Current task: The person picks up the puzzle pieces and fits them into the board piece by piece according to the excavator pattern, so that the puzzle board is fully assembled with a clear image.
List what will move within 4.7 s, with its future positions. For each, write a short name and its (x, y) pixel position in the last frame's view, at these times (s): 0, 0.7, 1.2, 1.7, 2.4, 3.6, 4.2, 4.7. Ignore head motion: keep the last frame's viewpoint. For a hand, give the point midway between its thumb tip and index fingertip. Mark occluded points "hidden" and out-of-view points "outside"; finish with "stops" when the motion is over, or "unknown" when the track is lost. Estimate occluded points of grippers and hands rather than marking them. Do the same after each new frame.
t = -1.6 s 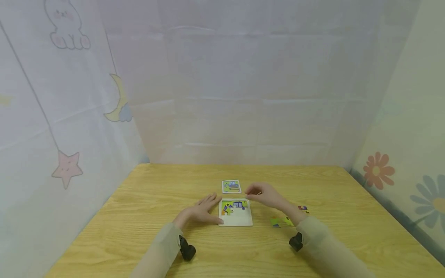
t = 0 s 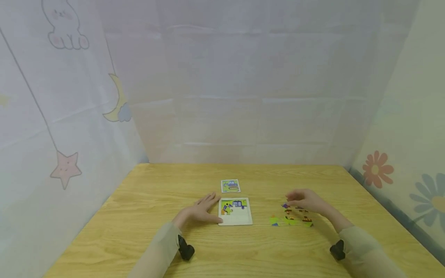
purple, red and green puzzle piece: (287, 207) (287, 207) (287, 208) (287, 208) (284, 202) (254, 200) (245, 202) (237, 206)
right hand: (282, 200) (281, 206) (282, 210) (282, 209) (280, 199) (251, 197) (240, 198) (233, 203)

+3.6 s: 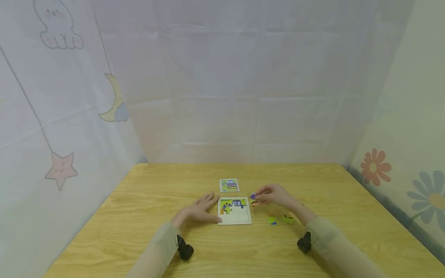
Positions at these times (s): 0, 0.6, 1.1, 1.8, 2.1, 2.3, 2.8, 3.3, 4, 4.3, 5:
purple, red and green puzzle piece: (254, 199) (244, 201) (236, 205) (235, 210) stops
right hand: (250, 196) (239, 198) (232, 202) (230, 207) (230, 207) stops

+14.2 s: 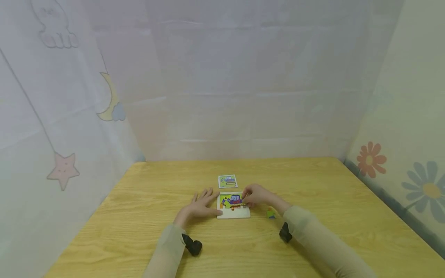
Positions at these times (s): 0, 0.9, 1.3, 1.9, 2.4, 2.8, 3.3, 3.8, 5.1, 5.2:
green and blue puzzle piece: (271, 215) (271, 215) (271, 215) (271, 215) (271, 215) (271, 215) (271, 215) (273, 215) (262, 204) (260, 203)
right hand: (237, 201) (239, 203) (237, 205) (245, 198) (259, 197) (264, 203) (267, 209) (268, 216) (258, 201) (256, 200)

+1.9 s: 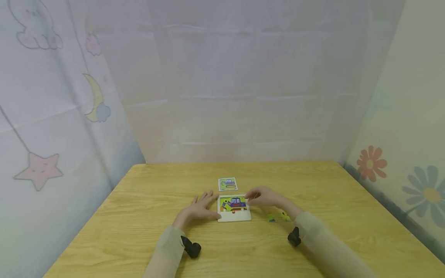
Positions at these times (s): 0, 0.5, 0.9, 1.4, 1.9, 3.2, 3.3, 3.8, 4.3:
green and blue puzzle piece: (271, 218) (271, 218) (271, 218) (271, 218) (271, 218) (259, 207) (258, 206) (248, 204) (236, 208)
right hand: (242, 201) (254, 200) (260, 205) (263, 212) (264, 218) (254, 204) (252, 203) (243, 202) (231, 204)

